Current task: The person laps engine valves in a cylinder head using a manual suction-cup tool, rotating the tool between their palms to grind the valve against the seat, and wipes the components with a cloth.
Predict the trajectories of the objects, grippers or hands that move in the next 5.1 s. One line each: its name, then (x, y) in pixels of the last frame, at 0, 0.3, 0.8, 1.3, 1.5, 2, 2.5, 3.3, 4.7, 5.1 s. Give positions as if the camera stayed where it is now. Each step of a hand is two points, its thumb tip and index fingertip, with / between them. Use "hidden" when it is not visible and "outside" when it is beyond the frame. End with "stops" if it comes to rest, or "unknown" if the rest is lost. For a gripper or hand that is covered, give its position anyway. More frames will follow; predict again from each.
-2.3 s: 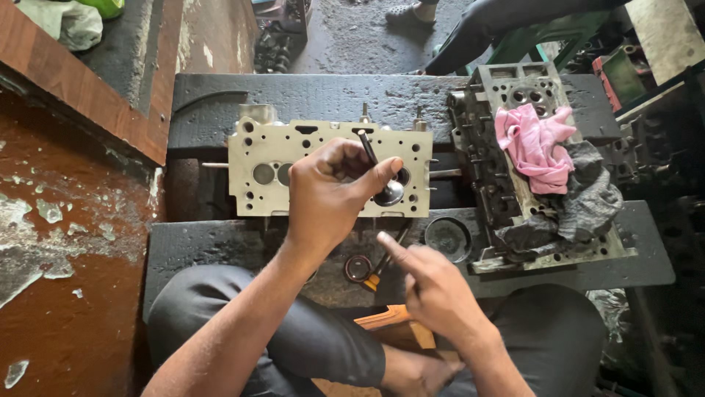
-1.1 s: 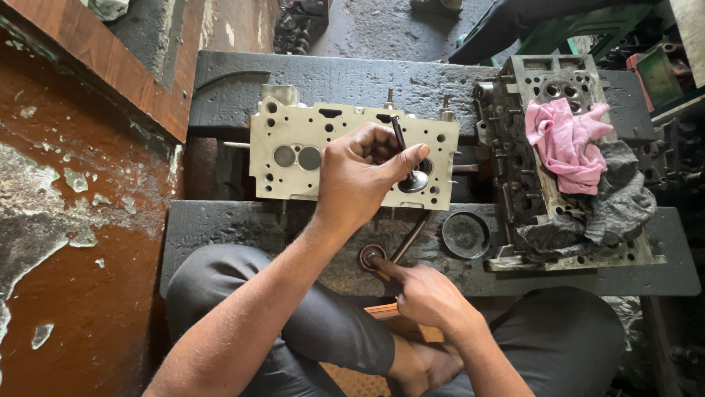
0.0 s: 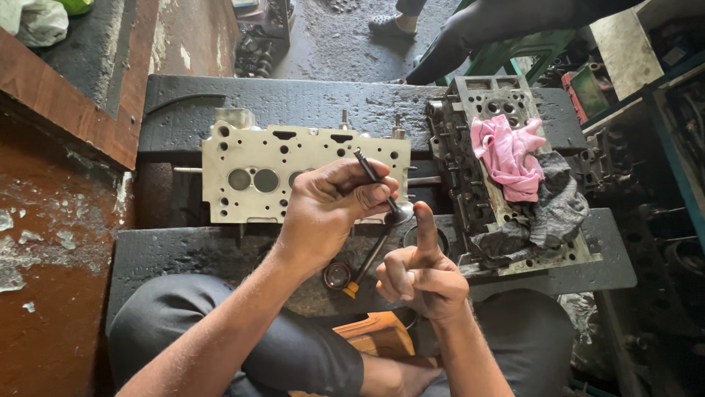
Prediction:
metal engine valve: (386, 194) (386, 197) (380, 197) (381, 195) (380, 196) (398, 191) (433, 180) (408, 183) (382, 185) (377, 183)
left hand: (382, 189)/(385, 173) (382, 192)/(389, 175) (374, 190)/(380, 180) (378, 188)/(380, 175) (377, 187)/(378, 175) (396, 200)/(389, 185) (385, 205)/(404, 185) (294, 137)/(285, 103) (316, 147)/(308, 116) (316, 149)/(308, 119)
right hand: (415, 277)/(421, 201) (414, 273)/(416, 200) (407, 272)/(407, 203) (396, 265)/(408, 200) (401, 259)/(419, 201) (441, 224)/(452, 170) (448, 192)/(505, 156) (394, 192)/(422, 173) (401, 223)/(399, 179) (407, 216)/(399, 179)

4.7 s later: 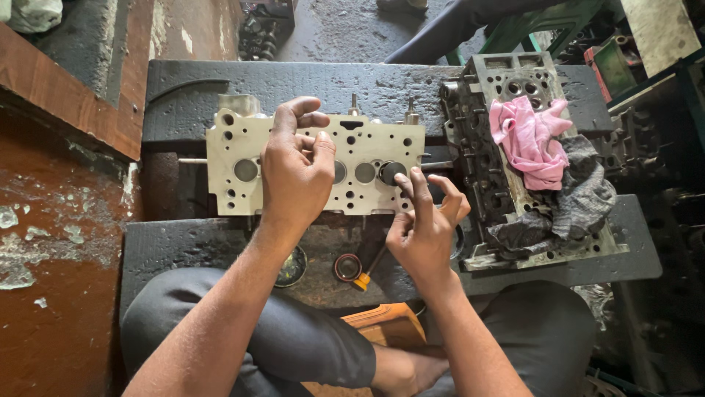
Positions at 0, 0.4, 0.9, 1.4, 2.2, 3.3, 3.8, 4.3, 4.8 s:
pink cloth: (531, 140) (531, 140) (531, 138) (419, 180) (465, 212) (400, 190) (386, 189) (403, 180) (401, 201)
left hand: (324, 135)/(315, 102) (324, 137)/(315, 105) (373, 162)/(372, 132) (415, 192)/(417, 179) (456, 218)/(443, 189) (333, 214)/(319, 211) (333, 222)/(326, 216) (350, 239)/(338, 234) (375, 255)/(365, 253)
right hand: (414, 213)/(412, 168) (420, 206)/(412, 167) (528, 160)/(534, 168) (410, 215)/(404, 212) (536, 212)/(488, 196) (394, 221)/(393, 174) (395, 217)/(384, 189) (398, 211)/(392, 180) (402, 212)/(389, 193)

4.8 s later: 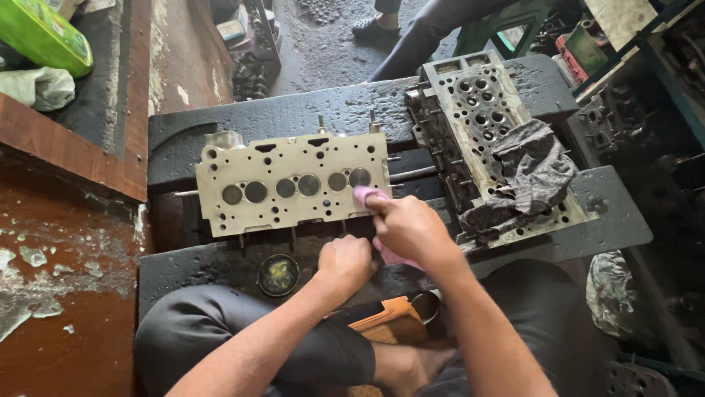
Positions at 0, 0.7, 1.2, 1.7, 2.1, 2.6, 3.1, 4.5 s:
pink cloth: (374, 203) (384, 194) (384, 186) (378, 263) (371, 261) (382, 270) (386, 269) (363, 259)
lapping stick with orange suction cup: (329, 237) (346, 245) (199, 171) (237, 171) (238, 182) (250, 207) (236, 187) (305, 193)
left hand: (368, 259)/(360, 259) (356, 265)/(346, 252) (303, 214)/(299, 195) (338, 192)/(344, 169) (346, 188)/(336, 177) (337, 201)/(339, 225) (345, 197)/(326, 187) (367, 201)/(363, 201)
right hand: (378, 213)/(366, 198) (387, 208)/(379, 185) (380, 206)/(367, 176) (377, 246)/(373, 165) (369, 249)/(371, 169) (387, 261)/(351, 198) (372, 251)/(357, 193) (377, 203)/(366, 185)

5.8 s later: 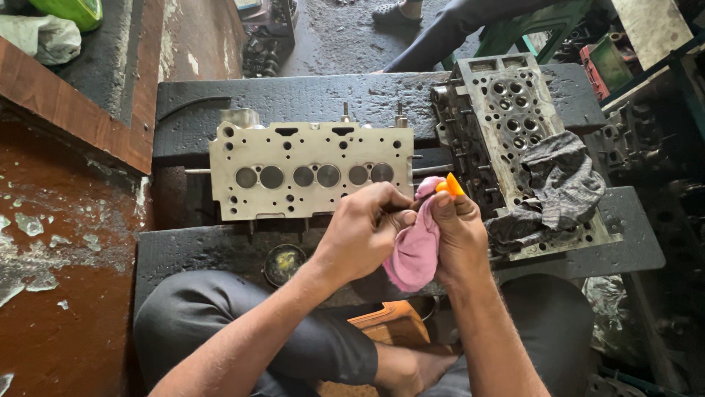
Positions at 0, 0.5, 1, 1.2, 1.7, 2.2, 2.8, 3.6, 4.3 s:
pink cloth: (415, 245) (428, 256) (445, 229) (430, 227) (385, 257) (461, 239) (534, 169) stops
lapping stick with orange suction cup: (416, 205) (411, 233) (451, 205) (450, 193) (392, 174) (341, 154) (390, 180) (391, 175) (409, 172)
left hand: (409, 213)/(405, 207) (404, 217)/(408, 237) (399, 243)/(402, 259) (403, 236)/(406, 243) (391, 182)/(403, 167) (320, 141)/(334, 139) (382, 172)/(395, 197) (319, 132)/(322, 137) (319, 136)/(318, 132)
right hand: (447, 194)/(429, 190) (466, 218)/(429, 208) (493, 167)/(475, 178) (452, 176)/(446, 180) (381, 216)/(384, 240) (442, 195)/(444, 189) (459, 191)/(426, 197) (418, 149)/(431, 182) (421, 168)/(418, 155)

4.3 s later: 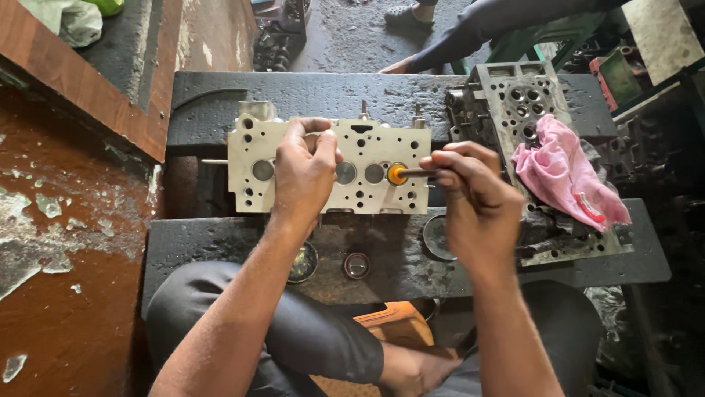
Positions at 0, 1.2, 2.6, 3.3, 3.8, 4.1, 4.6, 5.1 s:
left hand: (332, 132)/(330, 128) (341, 138)/(339, 135) (414, 74)/(418, 18) (529, 252)/(454, 134) (402, 80)/(413, 22) (509, 245)/(462, 152) (479, 155)/(455, 75) (420, 99)/(414, 51)
right hand: (437, 169)/(434, 156) (422, 188)/(453, 173) (447, 141)/(402, 118) (519, 72)/(503, 45) (454, 164)/(460, 130) (519, 87)/(514, 61) unknown

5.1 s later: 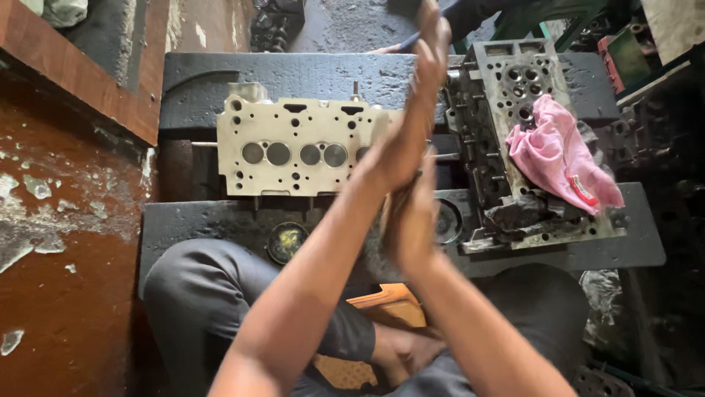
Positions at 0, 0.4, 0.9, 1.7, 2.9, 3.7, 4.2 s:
lapping stick with orange suction cup: hidden hidden (403, 146) (405, 150) (403, 144) (416, 148) (427, 150)
left hand: (421, 66)/(419, 18) (440, 81)/(440, 38) (459, 130)/(454, 72) (472, 140)/(459, 74) (476, 112)/(471, 69) (468, 110)/(449, 46) (483, 154)/(467, 90)

